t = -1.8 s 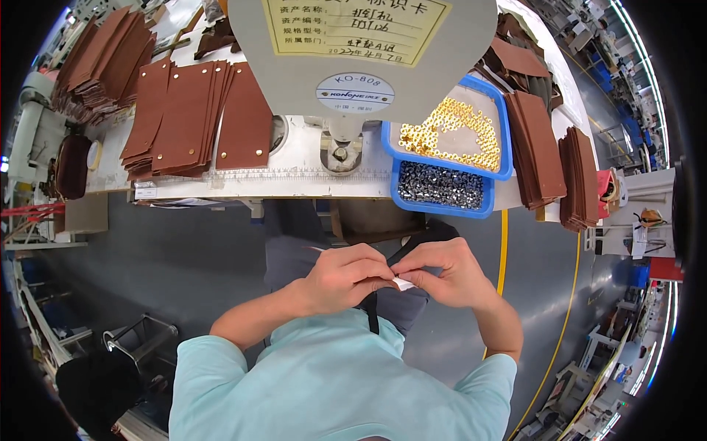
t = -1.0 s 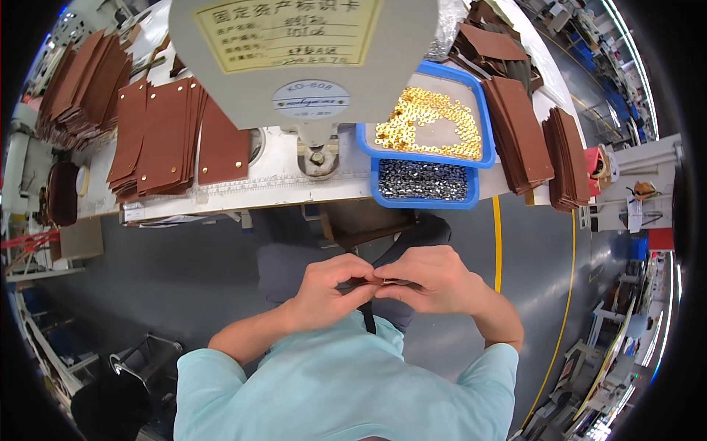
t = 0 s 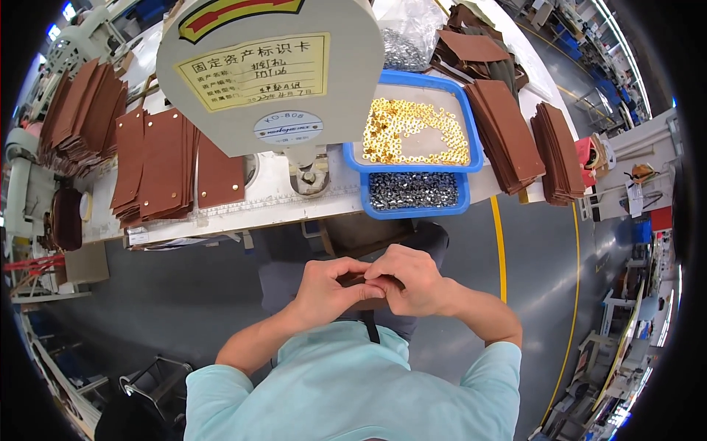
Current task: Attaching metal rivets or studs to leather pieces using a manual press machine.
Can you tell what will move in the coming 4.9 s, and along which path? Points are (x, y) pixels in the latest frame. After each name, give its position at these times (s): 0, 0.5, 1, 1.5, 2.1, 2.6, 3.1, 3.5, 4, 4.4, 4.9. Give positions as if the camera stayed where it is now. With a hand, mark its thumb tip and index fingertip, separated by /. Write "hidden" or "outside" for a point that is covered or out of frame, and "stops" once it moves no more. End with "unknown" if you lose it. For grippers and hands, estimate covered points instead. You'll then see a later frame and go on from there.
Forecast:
brown leather panel with white backing: (362, 282) (364, 275) (363, 278) (338, 265) (348, 266) (346, 270) (377, 252) (365, 250) (369, 277) (364, 284) (366, 286)
small gold rivet: hidden hidden hidden (407, 144) (371, 243) hidden hidden hidden hidden hidden hidden
left hand: (379, 292)/(377, 273) (362, 279)/(361, 251) (343, 270)/(344, 262) (309, 243)/(310, 235) (320, 273)/(318, 257) (352, 274)/(354, 245) (357, 271)/(371, 253) (351, 275)/(351, 271) (355, 282)/(358, 275) (357, 287)/(358, 280) (358, 290)/(360, 282)
right hand: (377, 277)/(371, 276) (366, 283)/(363, 250) (409, 138)/(409, 130) (406, 146)/(406, 142) (373, 250)/(376, 240) (364, 260)/(364, 258) (391, 202)/(389, 189) (392, 189)/(393, 184) (380, 263)/(359, 255) (378, 277)/(353, 256) (380, 291)/(357, 266)

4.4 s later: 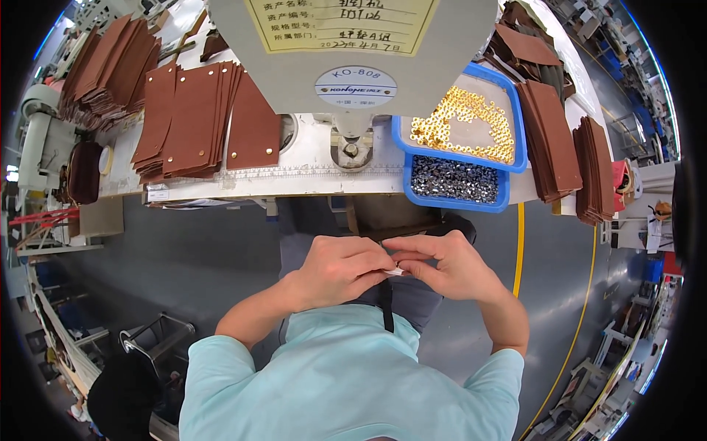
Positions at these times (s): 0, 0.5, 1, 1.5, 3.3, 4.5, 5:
brown leather panel with white backing: (394, 270) (397, 273) (388, 263) (385, 266) (379, 250) (405, 264) (395, 266)
left hand: (386, 272)/(389, 266) (387, 275)/(391, 268) (395, 271)/(400, 243) (393, 288)/(400, 255) (378, 219)/(389, 207) (397, 253)/(397, 246) (384, 271)/(389, 270)
right hand: (409, 265)/(387, 239) (410, 280)/(391, 251) (404, 260)/(397, 233) (388, 268)/(384, 249) (474, 120)/(475, 109) (437, 181)/(434, 172) (426, 229)/(422, 224)

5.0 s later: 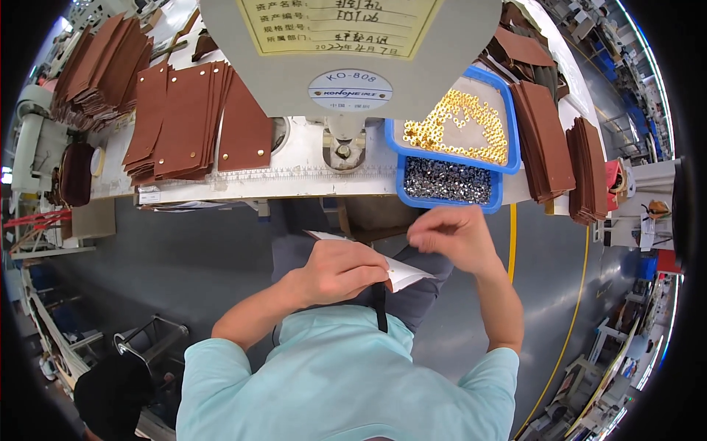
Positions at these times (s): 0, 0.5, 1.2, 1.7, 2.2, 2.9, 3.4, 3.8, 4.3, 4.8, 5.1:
brown leather panel with white backing: (389, 268) (396, 280) (368, 255) (368, 253) (397, 276) (394, 238) (376, 241) (374, 253) (382, 242) (387, 239) (387, 248)
left hand: (378, 273)/(383, 273) (376, 278)/(386, 271) (372, 278)/(380, 273) (381, 278)/(381, 273) (383, 283)/(389, 277) (372, 250)/(388, 220) (358, 233)/(369, 215) (365, 238)/(381, 215) (377, 249)/(383, 232) (375, 261)/(376, 261) (370, 264)/(371, 265)
right hand: (419, 231)/(415, 226) (399, 271)/(394, 268) (397, 277)/(392, 271) (399, 277)/(393, 270) (394, 288)/(396, 273) (454, 143)/(456, 135) (464, 129)/(466, 127) (395, 234)/(393, 227) (388, 244)/(394, 230) (416, 182)/(416, 172) (429, 185)/(429, 178)

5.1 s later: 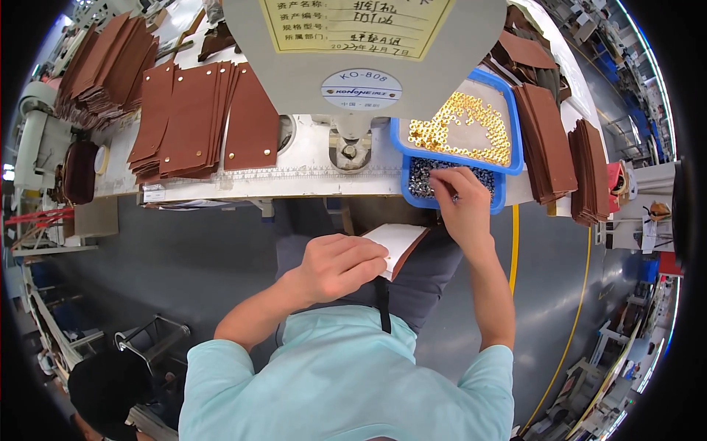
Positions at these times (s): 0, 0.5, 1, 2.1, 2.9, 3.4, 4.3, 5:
brown leather panel with white backing: (392, 247) (383, 246) (382, 246) (396, 268) (362, 276) (236, 167) (266, 116) (251, 123)
brown leather panel with white backing: (549, 139) (549, 139) (549, 139) (549, 139) (549, 139) (549, 139) (549, 139) (569, 131)
left hand: (374, 264)/(376, 263) (377, 265)/(384, 262) (380, 261)/(384, 260) (389, 273)/(391, 263) (378, 292)/(387, 262) (226, 138)/(226, 123) (280, 144)/(261, 116) (375, 238)/(381, 229)
right hand: (433, 185)/(433, 179) (398, 256)/(392, 253) (399, 254)/(391, 250) (397, 272)/(401, 261) (392, 274)/(406, 276) (361, 279)/(360, 236) (546, 161)/(573, 147) (575, 168)/(572, 165)

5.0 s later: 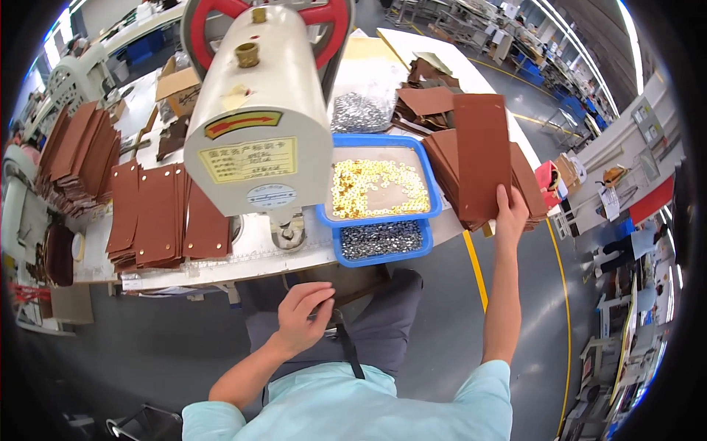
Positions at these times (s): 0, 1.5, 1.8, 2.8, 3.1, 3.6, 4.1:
brown leather panel with white backing: (483, 158) (337, 322) (338, 320) (340, 320) (347, 331) (326, 319) (325, 313)
left hand: (325, 300)/(326, 291) (328, 286)/(339, 274) (335, 295)/(340, 280) (338, 327)/(341, 321) (339, 334)/(341, 326) (341, 338)/(340, 334) (339, 335)/(339, 331)
right hand: (496, 188)/(493, 185) (342, 285)/(341, 278) (343, 292)/(346, 282) (370, 261)/(367, 255) (355, 321)/(349, 319) (352, 334)/(347, 332) (352, 328)/(349, 327)

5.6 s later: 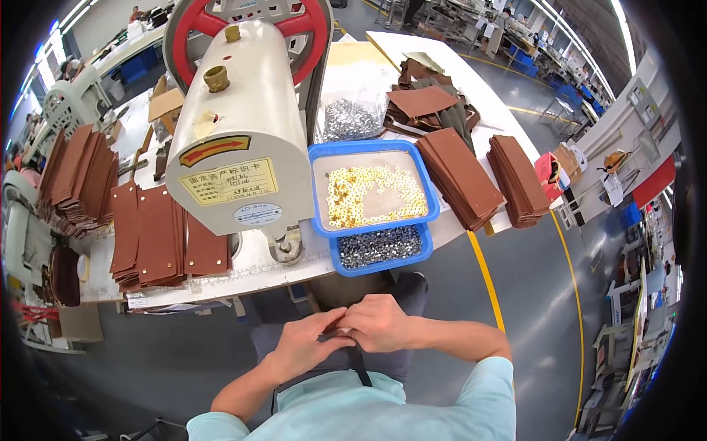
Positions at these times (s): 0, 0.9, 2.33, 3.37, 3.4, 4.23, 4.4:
brown leather panel with white backing: (340, 330) (326, 325) (328, 319) (330, 316) (332, 315) (334, 314) (342, 320)
left hand: (350, 341)/(345, 306) (321, 313)/(323, 303) (310, 315)/(312, 300) (312, 311)/(315, 296) (312, 310)/(316, 296) (332, 320)/(335, 304) (332, 323)/(334, 308)
right hand: (344, 335)/(338, 325) (386, 182)/(387, 180) (387, 192)/(392, 177) (371, 196)/(365, 189) (373, 196)/(368, 189) (340, 314)/(337, 302) (358, 286)/(351, 278)

